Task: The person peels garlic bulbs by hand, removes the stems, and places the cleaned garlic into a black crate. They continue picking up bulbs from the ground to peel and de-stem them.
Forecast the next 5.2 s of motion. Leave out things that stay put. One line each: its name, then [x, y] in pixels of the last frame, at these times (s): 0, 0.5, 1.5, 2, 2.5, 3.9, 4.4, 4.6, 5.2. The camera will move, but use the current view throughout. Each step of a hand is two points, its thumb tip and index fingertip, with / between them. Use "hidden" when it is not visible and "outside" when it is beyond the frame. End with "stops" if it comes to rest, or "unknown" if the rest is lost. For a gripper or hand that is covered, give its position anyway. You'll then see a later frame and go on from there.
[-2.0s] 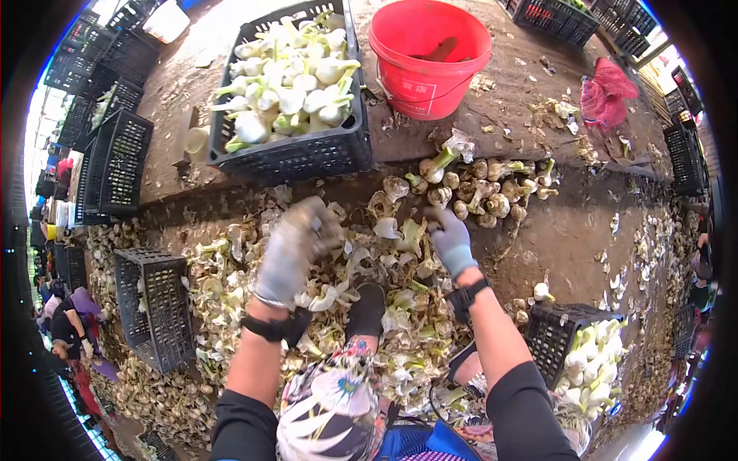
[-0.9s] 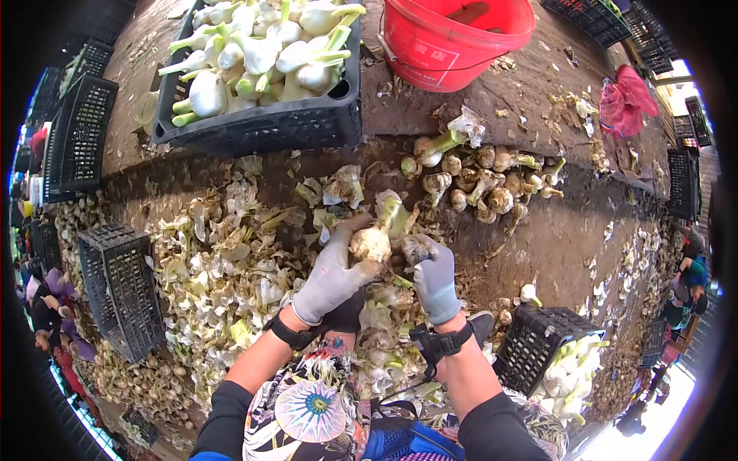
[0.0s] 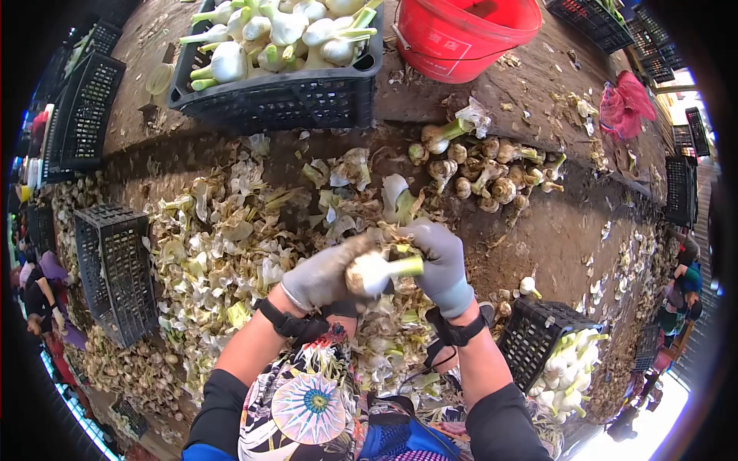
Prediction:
large garlic bulb with green stem: [370, 274] [399, 248] [407, 251] [412, 253] hidden hidden hidden hidden hidden
large garlic bulb with long green stem: [436, 138] [436, 138] [436, 138] [436, 138] [435, 139] [354, 255] [367, 263] [372, 270] [400, 268]
left hand: [360, 234]/[386, 253] [346, 232]/[358, 233] [400, 282]/[383, 269] [369, 257]/[371, 254] [353, 240]/[342, 213] [337, 222]/[368, 241] [367, 261]/[372, 243] [360, 242]/[360, 223] [384, 274]/[372, 240]
right hand: [403, 255]/[395, 227] [429, 248]/[418, 235] [439, 244]/[423, 233] [442, 230]/[417, 225] [455, 132]/[452, 114] [387, 258]/[383, 239] [396, 264]/[392, 230] [392, 261]/[390, 239] [432, 246]/[413, 236]

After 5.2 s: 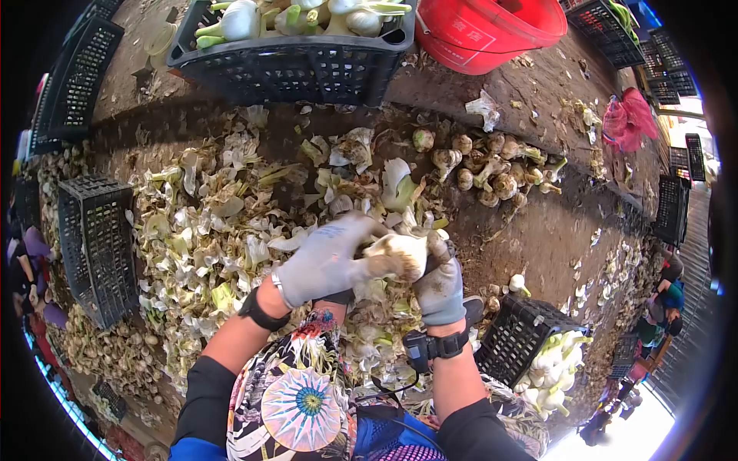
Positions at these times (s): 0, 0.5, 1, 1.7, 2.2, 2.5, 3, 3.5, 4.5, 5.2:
large garlic bulb with long green stem: [400, 256] [421, 235] [426, 237] [426, 243] [437, 176] hidden hidden hidden hidden hidden
small garlic bulb with green stem: [423, 139] [423, 139] [423, 139] [423, 139] [423, 136] [423, 134] [383, 207] [374, 216] [361, 227] [379, 232]
left hand: [389, 262]/[377, 225] [397, 310]/[393, 304] [396, 309]/[394, 301] [349, 230]/[349, 223] [376, 254]/[368, 247] [367, 228]/[362, 213] [386, 215]/[376, 186] [382, 227]/[381, 203] [352, 231]/[361, 207] [384, 233]/[379, 200]
right hand: [438, 236]/[418, 224] [444, 214]/[426, 210] [445, 213]/[426, 210] [457, 224]/[431, 219] [520, 173]/[470, 151] [429, 137]/[424, 119] [414, 200]/[408, 173] [403, 223]/[404, 214] [373, 236]/[375, 213] [398, 240]/[406, 210]

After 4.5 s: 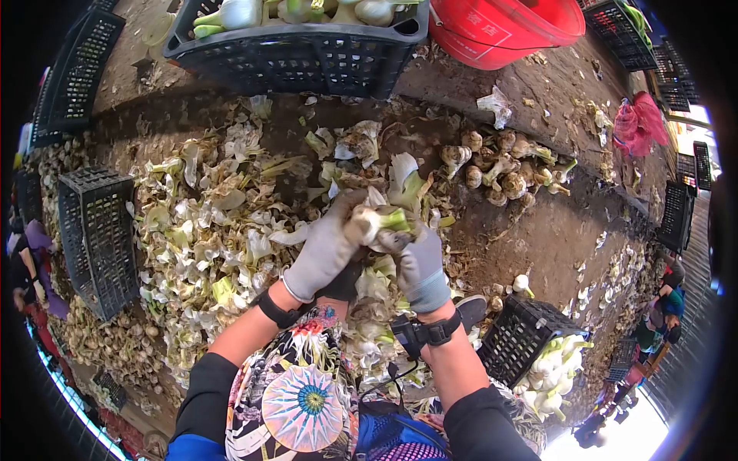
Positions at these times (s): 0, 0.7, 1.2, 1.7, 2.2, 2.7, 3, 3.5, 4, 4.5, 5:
small garlic bulb with green stem: [366, 225] [384, 231] [425, 229] [404, 235] [431, 234] [419, 234] [403, 233] [394, 214] [381, 214] [376, 219] [367, 55]
left hand: [356, 231]/[366, 204] [389, 235]/[385, 199] [379, 239]/[372, 214] [378, 235]/[391, 226] [373, 282]/[363, 274] [389, 236]/[387, 204] [401, 235]/[402, 214] [391, 234]/[378, 203] [382, 221]/[371, 211] [376, 224]/[363, 211] [330, 89]/[318, 19]
right hand: [378, 235]/[381, 211] [404, 241]/[413, 210] [454, 232]/[447, 216] [421, 243]/[427, 224] [454, 230]/[446, 225] [447, 221]/[427, 216] [452, 213]/[420, 223] [412, 224]/[402, 223] [402, 239]/[401, 226] [396, 252]/[393, 232] [445, 215]/[446, 193]

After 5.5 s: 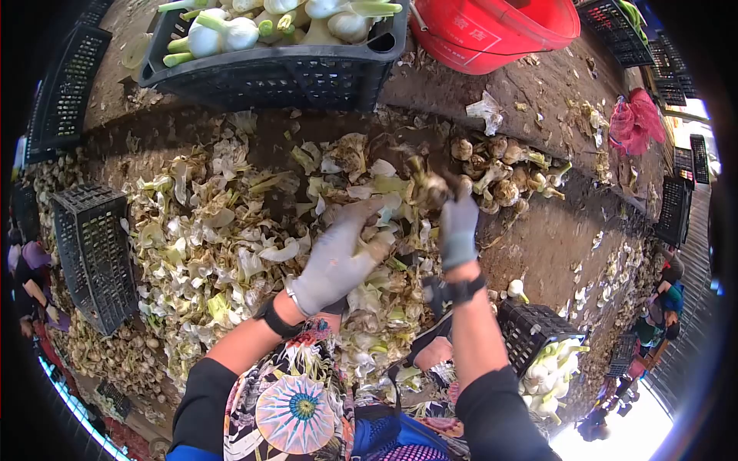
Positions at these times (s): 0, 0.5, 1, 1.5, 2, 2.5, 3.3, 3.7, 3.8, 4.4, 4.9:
medium garlic bulb with stem: [431, 189] [372, 241] [363, 241] [370, 262] [391, 254] [389, 262] [358, 244] [361, 245] [358, 245] [355, 240] [351, 250]
left hand: [383, 248]/[382, 207] [391, 257]/[374, 208] [371, 246]/[364, 217] [359, 238]/[387, 249] [362, 246]/[368, 234] [377, 254]/[374, 226] [348, 231]/[356, 224] [352, 237]/[356, 228] [348, 236]/[353, 227] [335, 224]/[349, 218] [337, 225]/[355, 225]
right hand: [435, 192]/[443, 173] [391, 230]/[391, 217] [386, 244]/[385, 224] [404, 244]/[425, 210] [417, 237]/[416, 230] [417, 246]/[408, 238] [384, 264]/[382, 252] [383, 255]/[377, 249] [380, 259]/[377, 253] [379, 259]/[375, 256] [374, 247]/[364, 250]

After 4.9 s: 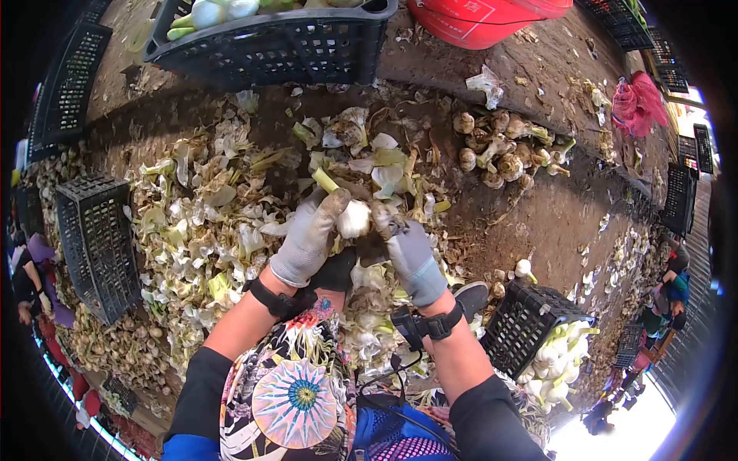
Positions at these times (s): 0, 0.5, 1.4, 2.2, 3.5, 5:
medium garlic bulb with stem: [353, 218] [339, 209] hidden [347, 211] [337, 191] [326, 214]
left hand: [337, 189]/[357, 192] [317, 175]/[346, 183] [351, 224]/[359, 199] [335, 195]/[347, 193] [314, 160]/[334, 164] [321, 185]/[332, 177]
right hand: [376, 215]/[366, 220] [379, 236]/[375, 194] [310, 207]/[319, 162] [386, 193]/[379, 182] [435, 226]/[393, 195] [427, 209]/[377, 188]

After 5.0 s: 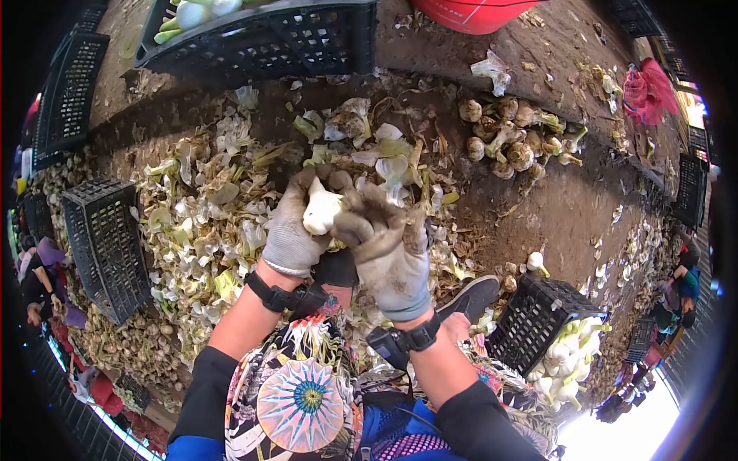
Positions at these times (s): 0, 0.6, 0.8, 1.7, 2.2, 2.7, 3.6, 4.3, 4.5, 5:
medium garlic bulb with stem: [324, 211] [321, 192] outside hidden hidden hidden hidden hidden hidden hidden
small garlic bulb with thin stem: [470, 111] [470, 111] [470, 111] [430, 129] [384, 183] [376, 189] [387, 207] [390, 202] [397, 209] [446, 199]
left hand: [319, 181]/[330, 172] [275, 140]/[312, 140] [131, 0]/outside [395, 152]/[394, 145] [389, 196]/[393, 162] [361, 169]/[381, 164] [392, 197]/[394, 193] [379, 210]/[383, 187] [364, 205]/[377, 180] [371, 233]/[360, 219]
right hand: [430, 203]/[376, 182] [370, 263]/[365, 249] [458, 198]/[460, 176] [436, 142]/[438, 116] [414, 187]/[409, 171] [399, 198]/[396, 184] [411, 215]/[421, 195] [404, 228]/[410, 210] [415, 227]/[421, 202] [470, 199]/[462, 193]

